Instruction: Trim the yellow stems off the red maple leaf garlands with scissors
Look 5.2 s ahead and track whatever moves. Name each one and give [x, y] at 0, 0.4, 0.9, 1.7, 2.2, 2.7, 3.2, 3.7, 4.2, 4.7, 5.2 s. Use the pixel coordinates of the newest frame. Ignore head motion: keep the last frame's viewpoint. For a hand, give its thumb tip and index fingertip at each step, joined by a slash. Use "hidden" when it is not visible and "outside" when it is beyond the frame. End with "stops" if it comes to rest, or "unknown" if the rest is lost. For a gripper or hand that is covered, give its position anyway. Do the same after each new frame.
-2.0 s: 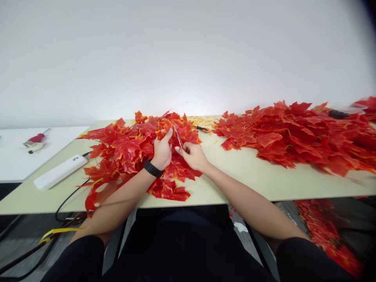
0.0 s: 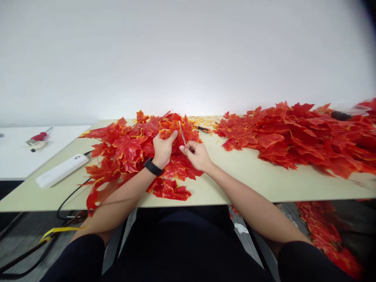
left hand: [178, 130]/[173, 130] [176, 129]/[171, 131] [180, 130]/[179, 135] [180, 130]/[179, 137] [179, 130]/[177, 138] [177, 130]/[177, 136] [176, 129]/[178, 133] [174, 127]/[173, 135] [177, 129]/[177, 133] stops

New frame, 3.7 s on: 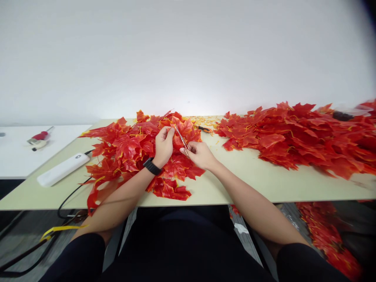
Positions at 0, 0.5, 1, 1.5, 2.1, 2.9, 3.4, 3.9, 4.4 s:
metal scissors: [183, 140] [183, 139] [184, 140] [188, 138] [186, 138] [193, 132] [191, 137] [186, 139] [185, 139]
left hand: [175, 127]/[174, 135] [178, 129]/[178, 133] [178, 131]/[179, 134] [178, 130]/[178, 135] [178, 129]/[175, 137] [188, 137]/[182, 136] [183, 133]/[181, 135] [181, 132]/[180, 135] [180, 132]/[180, 135]
right hand: [179, 150]/[192, 155] [179, 148]/[192, 155] [180, 147]/[193, 154] [182, 144]/[194, 151] [181, 145]/[193, 152] [190, 144]/[196, 147] [186, 141]/[197, 148] [182, 146]/[195, 152] [182, 146]/[194, 153]

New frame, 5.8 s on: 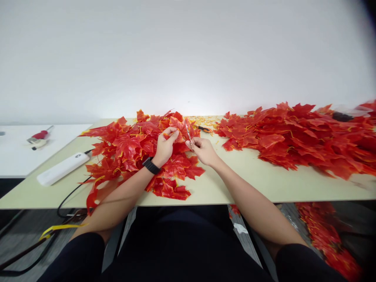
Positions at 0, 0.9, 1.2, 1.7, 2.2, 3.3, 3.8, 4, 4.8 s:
metal scissors: [190, 136] [196, 130] stops
red maple leaf garland: [140, 151] [141, 161] [141, 161] [141, 161] [141, 161] [141, 161] [141, 161] [141, 161] [143, 152]
left hand: [180, 131]/[177, 134] [166, 157]/[171, 158] [171, 151]/[171, 157] [177, 147]/[179, 151] [165, 174]/[172, 176] [175, 162]/[178, 162] [111, 98]/[125, 112] [86, 103]/[84, 103] [138, 112]/[136, 110]
right hand: [184, 142]/[195, 150] [191, 133]/[198, 145] stops

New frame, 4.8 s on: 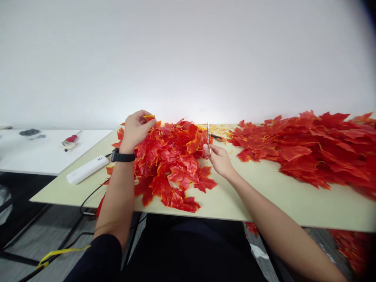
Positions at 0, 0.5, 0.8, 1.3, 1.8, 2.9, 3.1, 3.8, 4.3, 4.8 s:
metal scissors: [208, 139] [209, 139] [212, 143] [226, 133] [220, 137] [216, 139] [218, 139] [223, 136] [199, 148] [211, 139]
red maple leaf garland: [161, 161] [168, 147] [173, 151] [159, 155] [160, 158] stops
left hand: [156, 121]/[154, 120] [145, 59]/[144, 55] [190, 87]/[187, 86] [200, 141]/[198, 143] [203, 140]/[201, 142] [202, 137]/[196, 144] [201, 133]/[184, 149] [197, 135]/[192, 136] [188, 133]/[187, 135] [191, 141]/[193, 139]
right hand: [203, 143]/[210, 156] [204, 143]/[209, 156] [207, 141]/[211, 154] [213, 139]/[216, 148] [207, 143]/[209, 146] [201, 146]/[205, 150] [202, 145]/[205, 150] [207, 140]/[210, 148] [194, 158]/[209, 163] [202, 147]/[213, 156]

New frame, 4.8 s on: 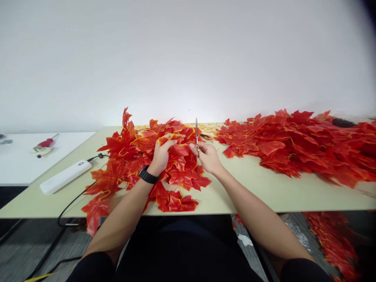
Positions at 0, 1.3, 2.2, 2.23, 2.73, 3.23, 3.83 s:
metal scissors: [197, 138] [204, 139] [212, 135] [212, 135] [194, 142] [181, 155] [185, 147]
left hand: [177, 140]/[179, 139] [176, 134]/[175, 134] [185, 152]/[192, 142] [184, 149]/[189, 141] [181, 138]/[172, 148] [176, 134]/[172, 141] [181, 137]/[172, 147]
right hand: [187, 146]/[200, 154] [184, 154]/[190, 154] [194, 141]/[197, 147] [194, 140]/[197, 147] [184, 155]/[189, 161] [179, 169]/[190, 169] [179, 157]/[191, 163]

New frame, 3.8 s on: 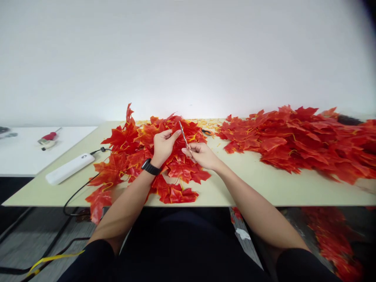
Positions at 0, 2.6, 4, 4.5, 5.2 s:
red maple leaf garland: [147, 154] [154, 147] [148, 157] stops
left hand: [182, 131]/[173, 141] [168, 93]/[160, 107] [182, 134]/[180, 138] [183, 133]/[179, 138] [179, 132]/[177, 132]
right hand: [180, 151]/[192, 157] [226, 62]/[210, 97] [183, 147]/[190, 155] stops

